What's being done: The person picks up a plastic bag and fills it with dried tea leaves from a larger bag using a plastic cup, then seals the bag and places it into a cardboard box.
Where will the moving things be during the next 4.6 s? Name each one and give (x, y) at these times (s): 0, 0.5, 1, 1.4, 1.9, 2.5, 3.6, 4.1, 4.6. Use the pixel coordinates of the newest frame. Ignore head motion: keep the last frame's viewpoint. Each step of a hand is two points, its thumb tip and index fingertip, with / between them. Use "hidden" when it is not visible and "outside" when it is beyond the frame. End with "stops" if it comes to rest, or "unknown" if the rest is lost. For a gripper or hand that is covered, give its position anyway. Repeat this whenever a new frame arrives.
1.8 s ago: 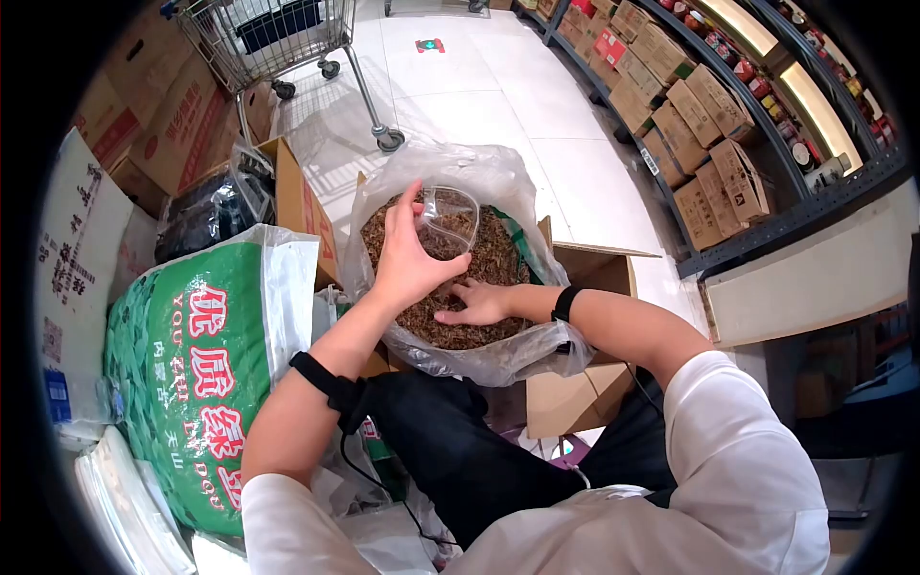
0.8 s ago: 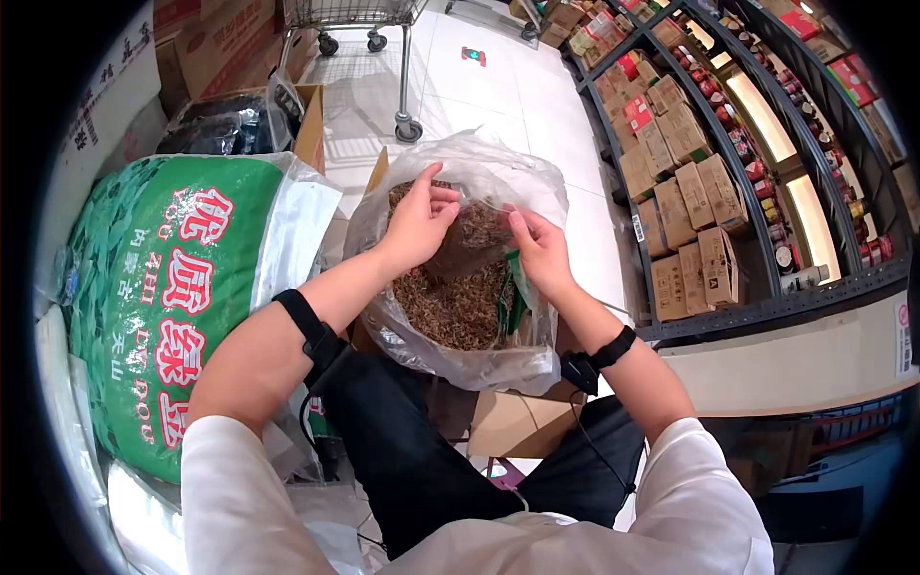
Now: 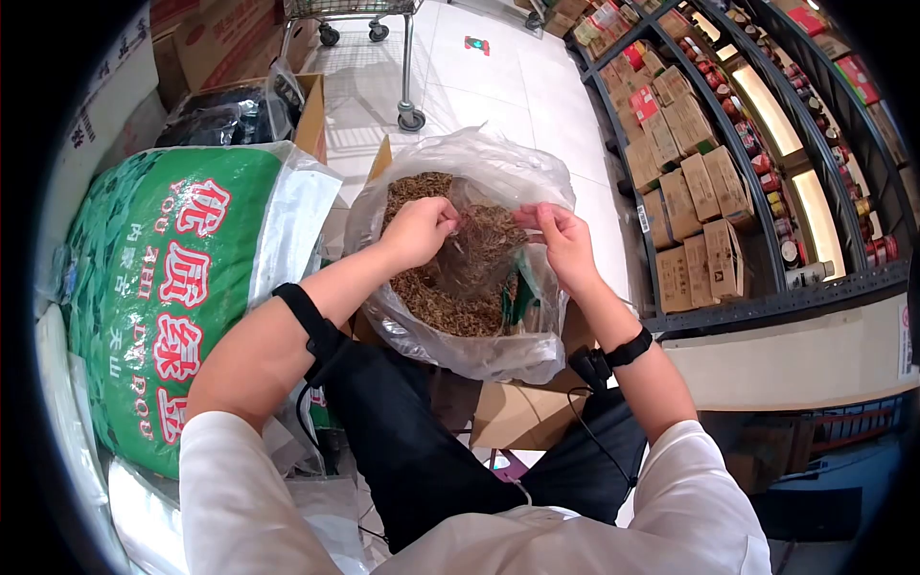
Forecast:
small clear zip bag: (480, 246) (499, 253) (486, 250) (489, 237) (478, 243) (476, 245) (473, 234) (468, 217) (467, 215)
left hand: (448, 226)/(454, 206) (462, 240)/(471, 225) (445, 232)/(443, 228) (451, 187)/(452, 179) (458, 189)/(458, 188) (454, 180)/(448, 165) (487, 268)/(465, 151) (477, 234)/(444, 141) (476, 233)/(448, 141)
right hand: (540, 200)/(519, 205) (569, 195)/(545, 205) (561, 198)/(538, 209) (532, 215)/(522, 214) (513, 236)/(514, 223) (516, 227)/(520, 223) (476, 227)/(477, 220) (468, 260)/(469, 242) (439, 335)/(458, 281)

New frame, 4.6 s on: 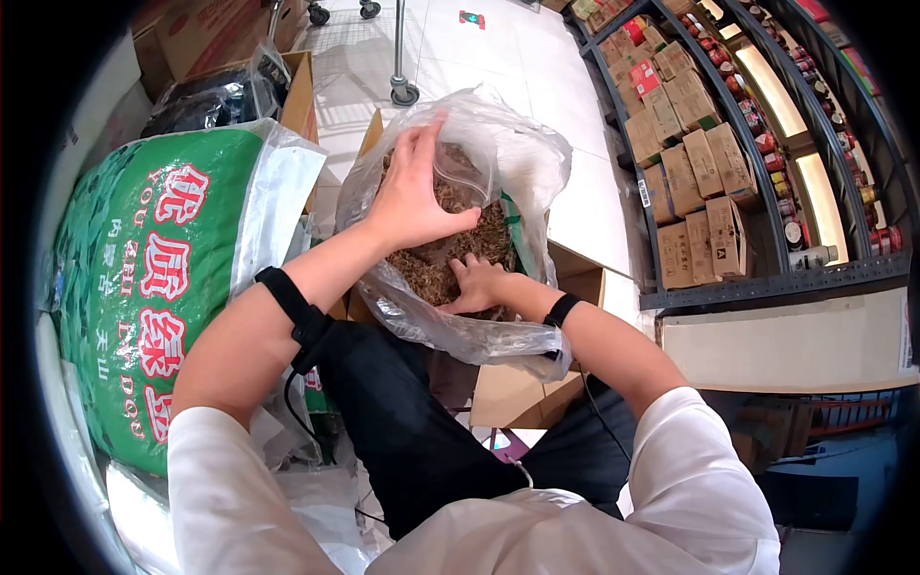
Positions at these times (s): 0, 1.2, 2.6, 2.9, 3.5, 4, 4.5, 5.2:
small clear zip bag: (460, 187) (475, 190) (477, 195) (477, 193) (441, 170) (442, 167) (468, 184) (481, 202)
handful of dried tea leaves: hidden hidden hidden hidden hidden hidden (490, 222) (514, 146)
left hand: (470, 206)/(438, 109) (490, 220)/(460, 117) (488, 224)/(459, 121) (490, 227)/(462, 123) (460, 167)/(412, 97) (460, 169)/(422, 99) (482, 198)/(448, 115) (496, 236)/(462, 134)
right hand: (435, 313)/(454, 256) (502, 136)/(507, 122) (483, 122)/(493, 118) (501, 109)/(500, 125) (470, 190)/(472, 197) (439, 324)/(438, 263) (478, 237)/(482, 211) (489, 154)/(499, 134)

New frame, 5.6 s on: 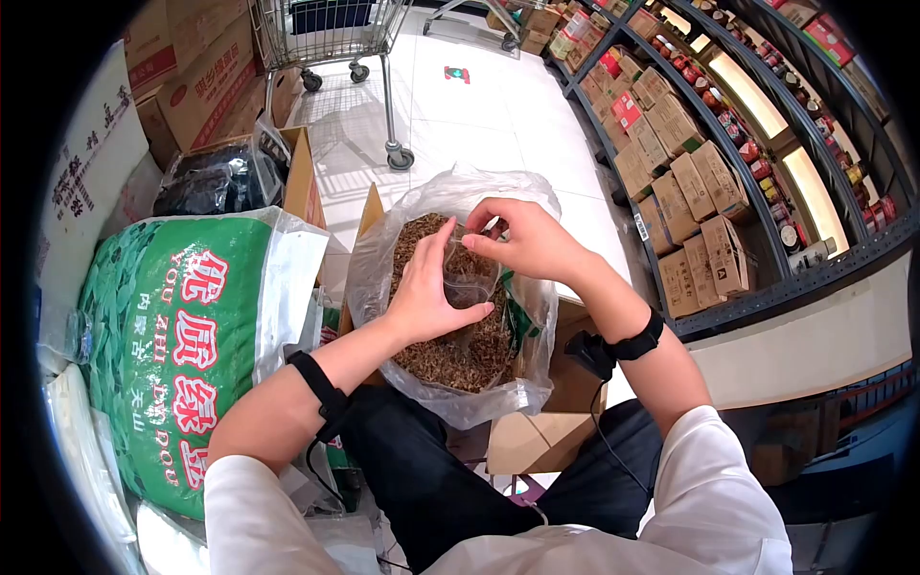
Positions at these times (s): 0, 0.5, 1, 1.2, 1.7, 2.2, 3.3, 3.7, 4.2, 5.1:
small clear zip bag: (469, 273) (469, 277) (466, 270) (462, 281) (466, 289) (469, 284) (470, 308) (483, 309) (474, 316) (473, 314)
left hand: (486, 303)/(450, 214) (485, 303)/(454, 219) (480, 297)/(438, 208) (472, 303)/(430, 209) (444, 289)/(414, 217) (450, 269)/(437, 227) (466, 258)/(464, 249) (479, 273)/(476, 267) (471, 273)/(466, 269) (465, 272)/(463, 267)
right hand: (469, 239)/(473, 221) (491, 203)/(496, 226) (479, 255)/(484, 238) (474, 285)/(482, 257) (491, 258)/(500, 253) (498, 259)/(509, 256) (506, 286)/(513, 283) (517, 284)/(521, 276) (484, 281)/(490, 270) (492, 280)/(497, 271)

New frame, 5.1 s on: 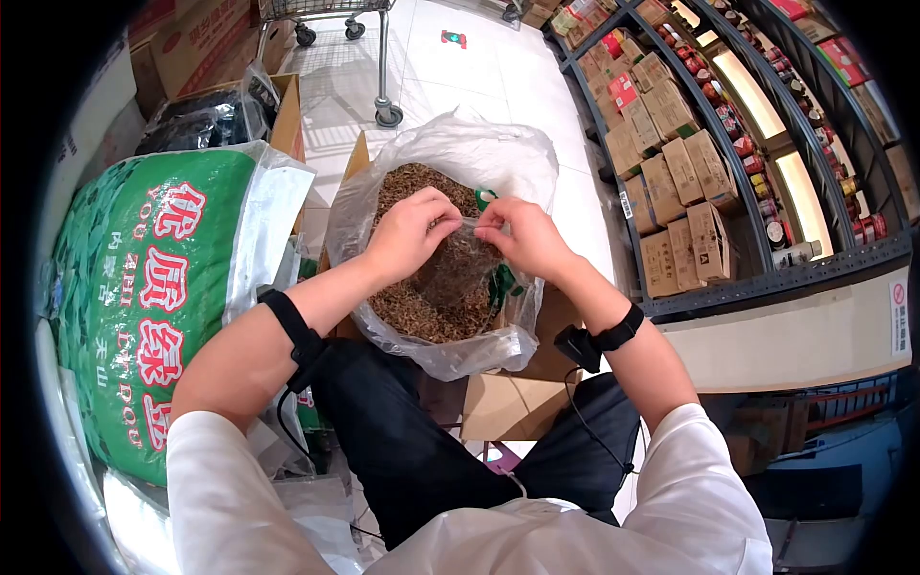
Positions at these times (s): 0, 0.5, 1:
right hand: (482, 231)/(487, 223) (491, 235)/(497, 226) (504, 235)/(507, 227)

